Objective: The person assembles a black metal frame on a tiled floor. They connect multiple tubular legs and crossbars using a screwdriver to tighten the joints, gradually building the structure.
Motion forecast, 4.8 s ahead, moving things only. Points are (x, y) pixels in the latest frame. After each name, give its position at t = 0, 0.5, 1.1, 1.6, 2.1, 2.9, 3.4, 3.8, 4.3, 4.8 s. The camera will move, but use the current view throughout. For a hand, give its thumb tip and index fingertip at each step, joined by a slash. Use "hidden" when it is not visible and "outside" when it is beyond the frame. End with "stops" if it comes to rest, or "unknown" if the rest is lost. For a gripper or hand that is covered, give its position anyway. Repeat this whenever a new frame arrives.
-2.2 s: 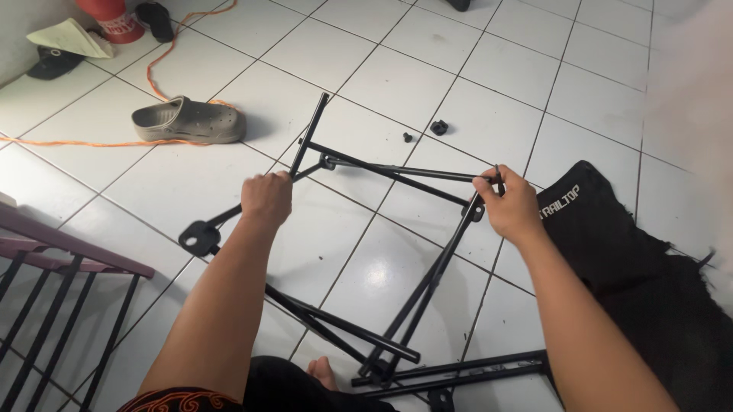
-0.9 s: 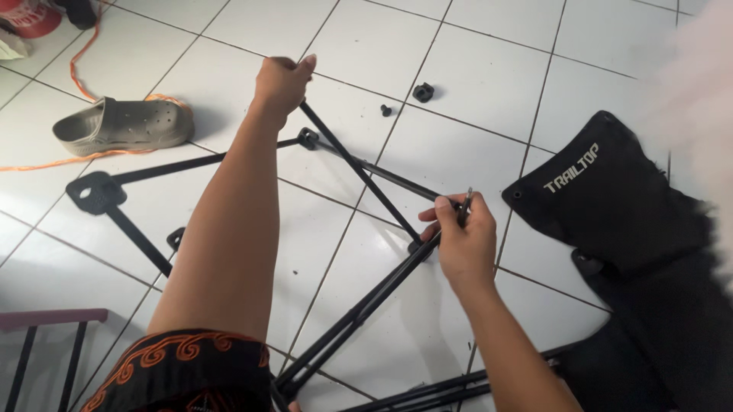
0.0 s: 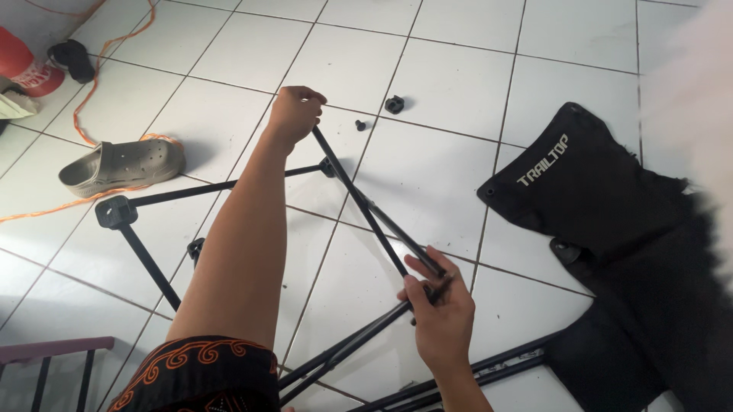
black folding metal tube frame: (315, 252) (299, 269) (316, 273) (328, 267) (331, 262) (334, 268) (328, 266) (334, 266) (331, 269) (293, 257)
small black screwdriver: (435, 295) (454, 305) (489, 278) (500, 282) (498, 283) (497, 287) (493, 281) (500, 284) (506, 271) (462, 339)
left hand: (312, 106)/(323, 104) (243, 127)/(237, 108) (259, 357)/(264, 341) (249, 365)/(249, 337) (256, 372)/(244, 341) (254, 354)/(248, 332) (253, 348)/(267, 337) (251, 353)/(249, 333) (255, 350)/(269, 337) (255, 322)/(269, 317)
right hand: (411, 280)/(427, 253) (427, 282)/(435, 263) (460, 267)/(463, 248) (475, 270)/(477, 248) (474, 270)/(475, 250) (474, 274)/(475, 253) (474, 272)/(471, 257) (482, 270)/(477, 258) (491, 265)/(491, 255) (456, 351)/(456, 346)

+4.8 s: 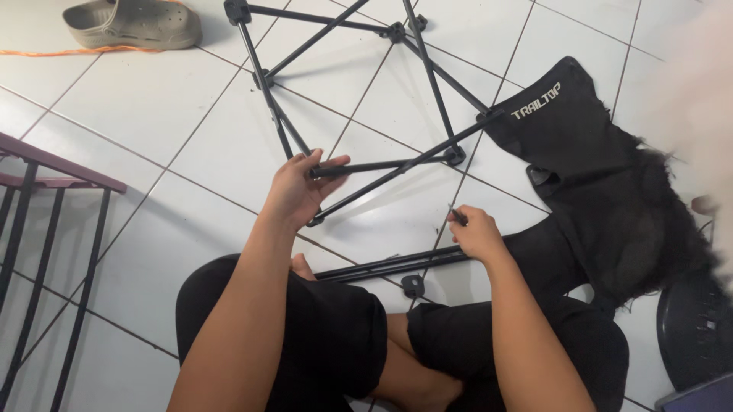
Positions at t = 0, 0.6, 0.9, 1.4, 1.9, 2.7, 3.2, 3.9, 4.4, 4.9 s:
black folding metal tube frame: (355, 101) (361, 99) (370, 86) (358, 94) (353, 97) (330, 86) (312, 86) (299, 89) stops
small black screwdriver: (459, 217) (395, 243) (388, 248) (430, 217) (492, 213) (433, 239) (389, 153) (379, 138) (372, 125) (389, 132)
square black plastic joint connector: (412, 286) (412, 286) (412, 286) (412, 286) (412, 286) (418, 216) (376, 124) (350, 130) (348, 132) (358, 126)
left hand: (314, 149)/(322, 153) (334, 155)/(337, 156) (329, 154)/(337, 155) (331, 158)/(336, 160) (320, 147)/(326, 150) (322, 138)/(330, 145) (315, 129)/(338, 142) (316, 125)/(346, 133) (318, 121)/(350, 129) (321, 119)/(347, 131)
right hand: (453, 225)/(452, 223) (391, 251)/(393, 246) (393, 249)/(390, 245) (423, 222)/(421, 214) (481, 204)/(482, 204) (412, 231)/(403, 208) (391, 125)/(374, 126) (351, 145)/(349, 112) (352, 160)/(345, 118) (368, 144)/(348, 109)

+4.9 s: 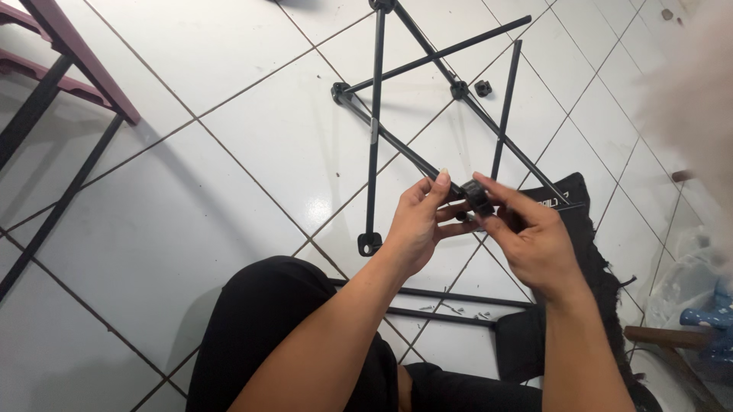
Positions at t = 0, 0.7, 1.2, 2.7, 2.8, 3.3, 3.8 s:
black folding metal tube frame: (431, 132) (430, 133) (426, 135) (429, 141) (431, 141) (430, 154) (446, 152)
small black screwdriver: (513, 221) (521, 227) (524, 226) (530, 226) (534, 224) (561, 230) (579, 225)
square black plastic joint connector: (478, 198) (483, 203) (491, 194) (502, 204) (506, 205) (531, 211) (548, 204)
left hand: (443, 173)/(452, 191) (449, 174)/(457, 192) (448, 172)/(459, 191) (471, 184)/(449, 200) (468, 189)/(430, 180) (457, 225)/(455, 217) (497, 213)/(549, 157)
right hand: (482, 220)/(478, 179) (499, 211)/(485, 191) (513, 199)/(489, 192) (487, 211)/(493, 192) (489, 209)/(493, 191) (524, 215)/(521, 197) (549, 212)/(538, 190)

